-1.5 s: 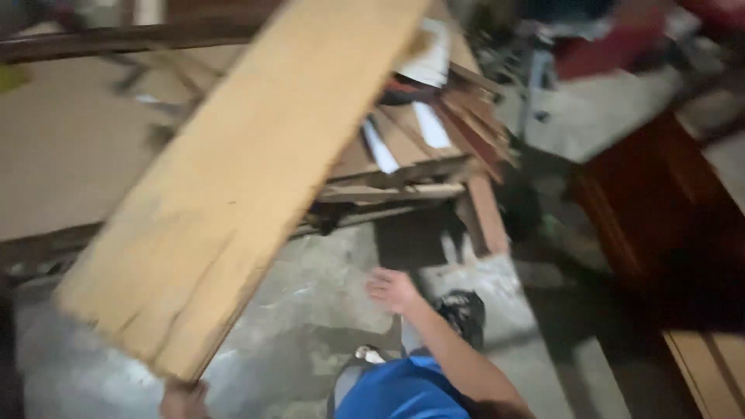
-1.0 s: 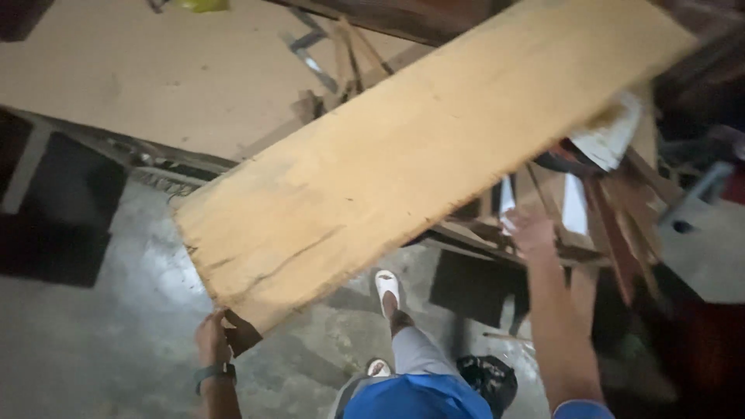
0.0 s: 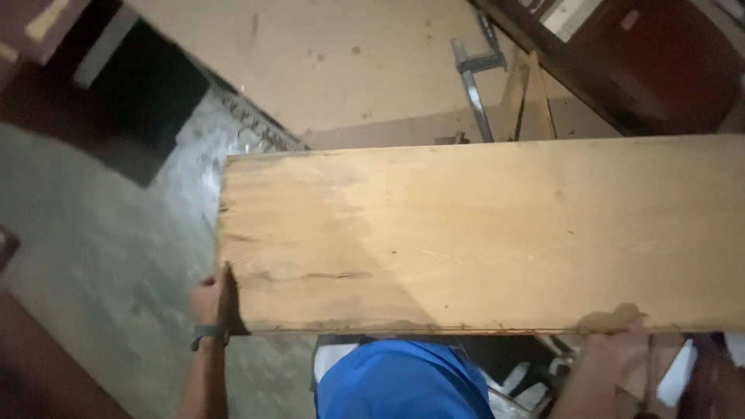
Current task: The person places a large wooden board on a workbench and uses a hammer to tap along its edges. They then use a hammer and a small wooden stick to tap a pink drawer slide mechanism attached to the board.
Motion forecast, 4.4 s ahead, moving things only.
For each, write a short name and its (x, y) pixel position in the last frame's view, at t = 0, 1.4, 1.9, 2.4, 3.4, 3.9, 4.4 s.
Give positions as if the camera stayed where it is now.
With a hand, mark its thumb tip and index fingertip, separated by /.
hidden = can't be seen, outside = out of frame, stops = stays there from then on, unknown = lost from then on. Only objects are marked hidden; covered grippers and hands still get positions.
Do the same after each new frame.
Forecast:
large light wooden board: (512, 235) (468, 238) (488, 216) (541, 223) (591, 235) (601, 234) (713, 167)
right hand: (634, 314)/(628, 316) (587, 297)/(589, 305) (567, 303)/(568, 309) (569, 285)/(578, 293) outside outside outside

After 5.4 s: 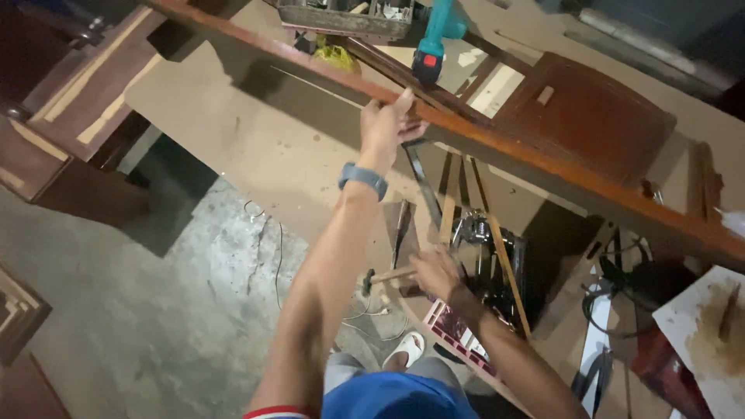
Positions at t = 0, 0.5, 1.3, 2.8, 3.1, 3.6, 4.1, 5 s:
large light wooden board: (448, 128) (381, 190) (350, 188) (351, 183) (351, 184) (350, 185) (354, 189) (354, 183)
wooden-handled hammer: (405, 274) (428, 385) (398, 377) (481, 204) (480, 201) (492, 184) (491, 181) (491, 192)
thin wooden edge strip: hidden (655, 333) (621, 346) (624, 338) (624, 337) (619, 337) (621, 331) (614, 321)
left hand: (410, 95)/(400, 101) (367, 242)/(356, 235) (375, 272)/(366, 265) (380, 272)/(367, 266) (379, 273)/(366, 268) (384, 275)/(370, 272) (378, 269)/(365, 270) (358, 215)/(369, 183)
right hand: (414, 284)/(412, 270) (436, 398)/(429, 413) (408, 388)/(420, 367) (492, 219)/(508, 191) (487, 216)/(489, 211) (493, 206)/(504, 194) (493, 215)/(506, 206) (496, 226)/(507, 225)

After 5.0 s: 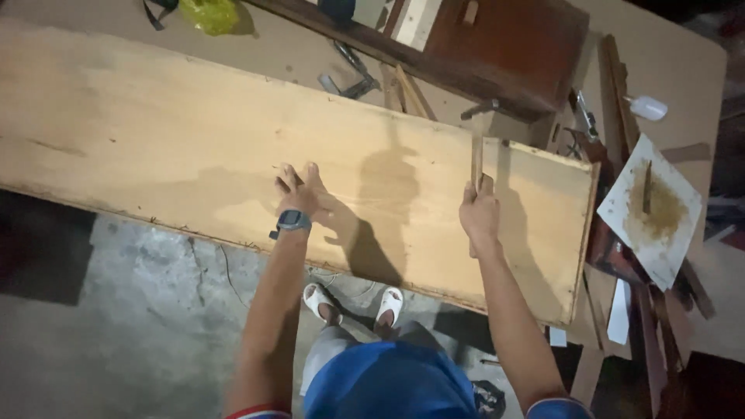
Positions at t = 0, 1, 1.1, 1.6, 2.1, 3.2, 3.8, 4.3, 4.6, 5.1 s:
wooden-handled hammer: (477, 165) (477, 121) (470, 147) (461, 148) (476, 118) (463, 157) (465, 147) (450, 199) (465, 189) (450, 203)
left hand: (313, 205)/(313, 166) (333, 218)/(311, 165) (328, 213)/(311, 165) (329, 216)/(310, 166) (335, 219)/(310, 165) (322, 212)/(311, 164) (319, 210)/(308, 168) (323, 212)/(311, 164) (324, 214)/(310, 165) (312, 209)/(313, 165)
right hand: (471, 186)/(478, 180) (471, 148)/(476, 149) (467, 162)/(472, 160) (462, 160)/(462, 165) (473, 153)/(480, 145) (454, 187)/(458, 177) (458, 180)/(463, 173) (449, 224)/(453, 219) (457, 224)/(462, 216) (460, 216)/(454, 221)

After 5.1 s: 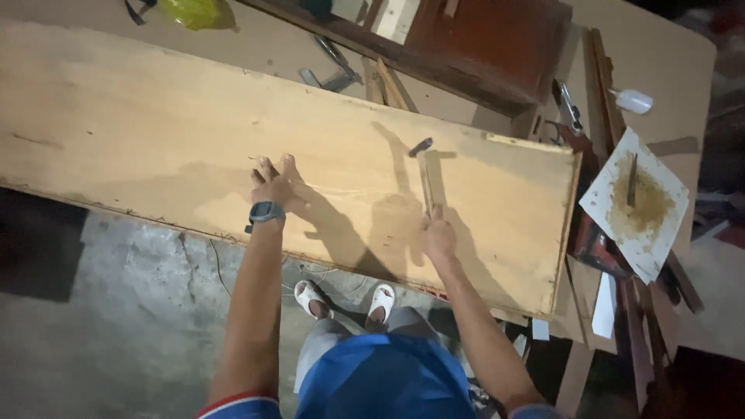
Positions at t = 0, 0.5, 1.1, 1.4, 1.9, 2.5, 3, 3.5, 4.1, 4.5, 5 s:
wooden-handled hammer: (427, 192) (483, 169) (486, 154) (498, 146) (491, 150) (492, 143) (494, 151) (513, 191) (578, 313) (593, 293) (593, 293)
thin wooden edge strip: (566, 233) (566, 233) (566, 233) (566, 233) (566, 233) (566, 233) (566, 233) (566, 233) (566, 233) (566, 233) (552, 224)
left hand: (290, 200)/(290, 156) (304, 207)/(289, 154) (298, 201)/(291, 152) (298, 205)/(289, 156) (296, 208)/(289, 157) (290, 204)/(287, 160) (302, 205)/(292, 154) (303, 203)/(287, 159) (360, 205)/(349, 179) (525, 261)/(510, 231) (506, 249)/(500, 227)
right hand: (437, 205)/(433, 211) (472, 188)/(475, 189) (476, 188)/(481, 187) (480, 179)/(487, 176) (478, 191)/(484, 186) (481, 175)/(490, 175) (480, 185)/(481, 188) (504, 214)/(502, 221) (572, 344)/(568, 349) (580, 272)/(566, 267) (546, 256)/(535, 254)

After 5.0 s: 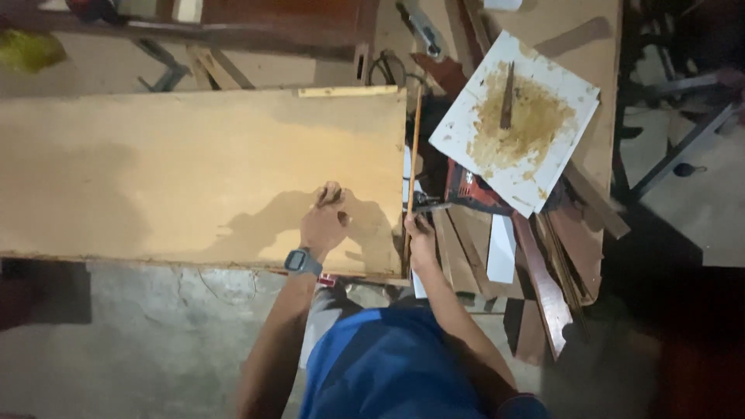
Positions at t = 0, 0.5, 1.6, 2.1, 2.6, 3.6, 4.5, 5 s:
large light wooden board: (116, 180) (116, 180) (116, 180) (116, 180) (116, 180) (116, 180) (164, 205) (196, 203)
wooden-handled hammer: (445, 247) (445, 247) (452, 242) (446, 225) (463, 233) (454, 229) stops
left hand: (349, 215)/(345, 193) (357, 224)/(344, 188) (354, 237)/(348, 204) (426, 237)/(428, 224) (414, 225)/(414, 216) (416, 234)/(397, 227) (397, 227)/(373, 219) (386, 279)/(385, 271)
right hand: (405, 212)/(408, 210) (403, 219)/(400, 223) (461, 251)/(475, 235) (450, 257)/(454, 243) (479, 265)/(482, 251) (408, 233)/(408, 225) (402, 229)/(408, 218) (404, 215)/(405, 213)

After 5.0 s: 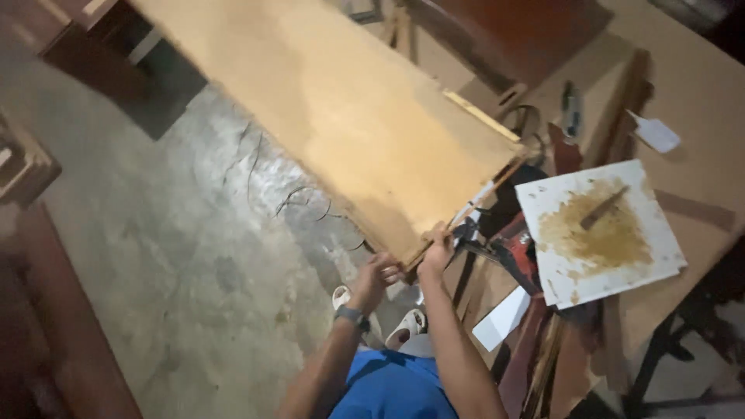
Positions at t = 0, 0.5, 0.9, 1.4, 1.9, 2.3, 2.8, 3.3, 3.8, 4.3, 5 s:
large light wooden board: (314, 87) (313, 90) (300, 82) (305, 102) (303, 97) (275, 87) (285, 101) (328, 138) (336, 149) (314, 137) (229, 97)
wooden-handled hammer: (462, 270) (462, 270) (460, 268) (475, 282) (468, 279) (462, 277) stops
thin wooden edge strip: (477, 207) (483, 209) (472, 212) (472, 220) (463, 217) (461, 216) (470, 212) (470, 217) (465, 215) (451, 218) (425, 194)
left hand: (386, 255)/(388, 252) (410, 255)/(405, 249) (403, 240)/(402, 240) (401, 248)/(398, 246) (390, 236)/(400, 246) (385, 238)/(385, 244) (380, 240)/(372, 240) (382, 243)/(375, 241) (387, 249)/(384, 250) (369, 247)/(368, 245) (330, 211)/(336, 209)
right hand: (438, 225)/(439, 225) (440, 229)/(447, 232) (441, 283)/(474, 268) (471, 282)/(474, 285) (461, 266)/(470, 266) (451, 235)/(445, 232) (446, 225)/(450, 226) (436, 230)/(439, 233) (443, 234)/(449, 236) (427, 236)/(424, 232) (377, 254)/(374, 243)

